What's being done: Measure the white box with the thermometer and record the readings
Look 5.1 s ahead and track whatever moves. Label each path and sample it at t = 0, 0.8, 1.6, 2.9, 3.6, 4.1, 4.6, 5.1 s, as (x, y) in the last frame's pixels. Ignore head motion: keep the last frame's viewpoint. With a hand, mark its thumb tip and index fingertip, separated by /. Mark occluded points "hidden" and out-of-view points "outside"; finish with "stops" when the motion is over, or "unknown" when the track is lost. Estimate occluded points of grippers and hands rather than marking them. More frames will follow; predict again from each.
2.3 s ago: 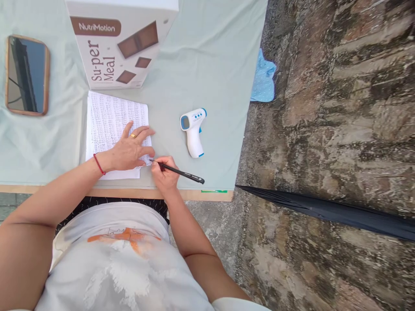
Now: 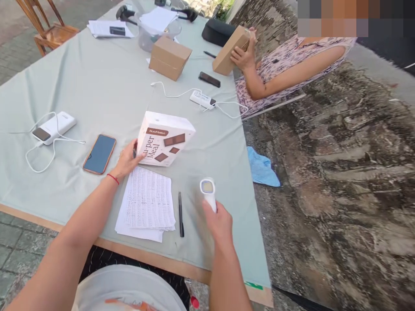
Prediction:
white and blue infrared thermometer: (209, 194) (164, 168) (163, 169) (207, 200) (209, 204) stops
black pen: (181, 214) (181, 214) (181, 214) (181, 214) (213, 235) (216, 248) (205, 247) (203, 246)
left hand: (144, 152)/(142, 141) (144, 148)/(140, 144) (149, 156)/(141, 143) (151, 153)/(135, 140) (173, 218)/(175, 215) (170, 225)/(175, 223) (167, 223)/(177, 226) (167, 223)/(176, 226)
right hand: (201, 200)/(203, 204) (161, 172)/(158, 176) (158, 173)/(157, 177) (199, 209)/(204, 207) (205, 230)/(200, 219) (194, 234)/(195, 235) (182, 231)/(182, 233) (181, 231)/(180, 233)

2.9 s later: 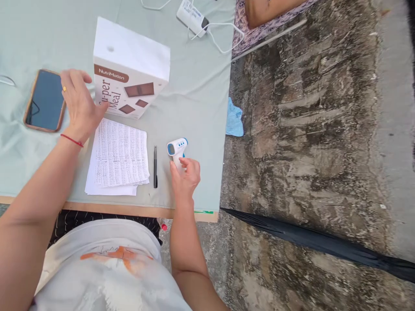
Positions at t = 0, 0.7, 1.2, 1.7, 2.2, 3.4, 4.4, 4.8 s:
black pen: (156, 167) (179, 183) (180, 193) (171, 194) (170, 193) (171, 194) (172, 196) (168, 182)
left hand: (116, 104)/(91, 85) (145, 175)/(146, 171) (142, 181)/(146, 179) (139, 180)/(148, 181) (140, 180)/(148, 181) (139, 180)/(148, 180) (139, 180)/(148, 181) (134, 144)/(138, 140)
right hand: (169, 162)/(174, 160) (172, 180)/(169, 172) (163, 185)/(164, 186) (152, 184)/(152, 186) (151, 185)/(151, 186) (153, 185)/(153, 186) (155, 185)/(155, 188) (164, 170)/(161, 165)

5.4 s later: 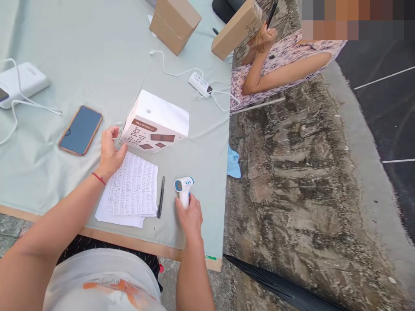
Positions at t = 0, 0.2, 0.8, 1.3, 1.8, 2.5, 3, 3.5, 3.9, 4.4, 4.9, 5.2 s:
white Super Meal box: (154, 126) (156, 126) (160, 133) (155, 128) (153, 124) (153, 123) (149, 120) (146, 117) (153, 120) stops
white and blue infrared thermometer: (184, 190) (190, 182) (178, 158) (175, 162) (148, 164) (147, 162) (157, 165) (184, 183) (189, 189) (192, 197) stops
black pen: (161, 197) (161, 197) (161, 197) (161, 197) (161, 197) (161, 197) (161, 197) (161, 197) (161, 197) (179, 202) (187, 241) (185, 240)
left hand: (127, 142)/(121, 131) (129, 144)/(123, 130) (133, 146)/(128, 129) (134, 145)/(126, 130) (135, 144)/(128, 127) (137, 145)/(128, 126) unknown
right hand: (178, 197)/(186, 193) (181, 191)/(186, 187) (177, 163)/(174, 149) (163, 171)/(168, 159) (146, 172)/(144, 171) (145, 170)/(143, 170) (150, 172)/(152, 171) (178, 190)/(190, 188) (176, 199)/(180, 198) (174, 205)/(176, 193) (179, 225)/(177, 220) (164, 220)/(164, 222)

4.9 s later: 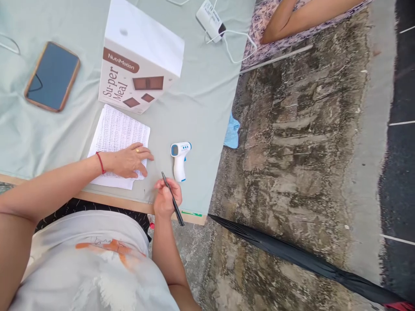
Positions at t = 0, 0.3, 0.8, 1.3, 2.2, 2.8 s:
black pen: (172, 199) (171, 199) (163, 195) stops
right hand: (166, 186)/(165, 182) (151, 183)/(152, 185) (146, 181)/(145, 184) stops

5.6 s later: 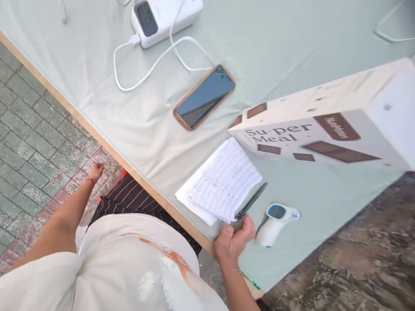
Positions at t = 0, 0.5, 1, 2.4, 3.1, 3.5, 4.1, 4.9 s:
stack of white paper sheets: (220, 181) (220, 181) (220, 181) (217, 170) (220, 171) (220, 172) (281, 198) (237, 190)
right hand: (224, 226)/(242, 215) (228, 217)/(242, 206) (225, 215)/(240, 205) (216, 205)/(218, 194) (210, 208)/(206, 204) (242, 169)/(237, 168) (316, 224)/(294, 194) (238, 202)/(232, 191)

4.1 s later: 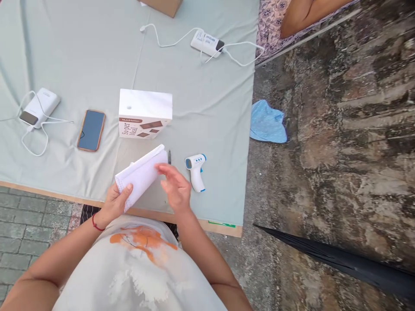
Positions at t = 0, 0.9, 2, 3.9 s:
white and blue infrared thermometer: (196, 170) (196, 170) (196, 170) (153, 144)
stack of white paper sheets: (141, 176) (149, 178) (150, 179) (143, 180)
left hand: (133, 185)/(138, 177) (134, 185)/(125, 163) (129, 184)/(128, 178) (135, 126)/(132, 117)
right hand: (161, 180)/(155, 167) (159, 183)/(161, 176) (161, 186)/(163, 176) (147, 148)/(145, 149)

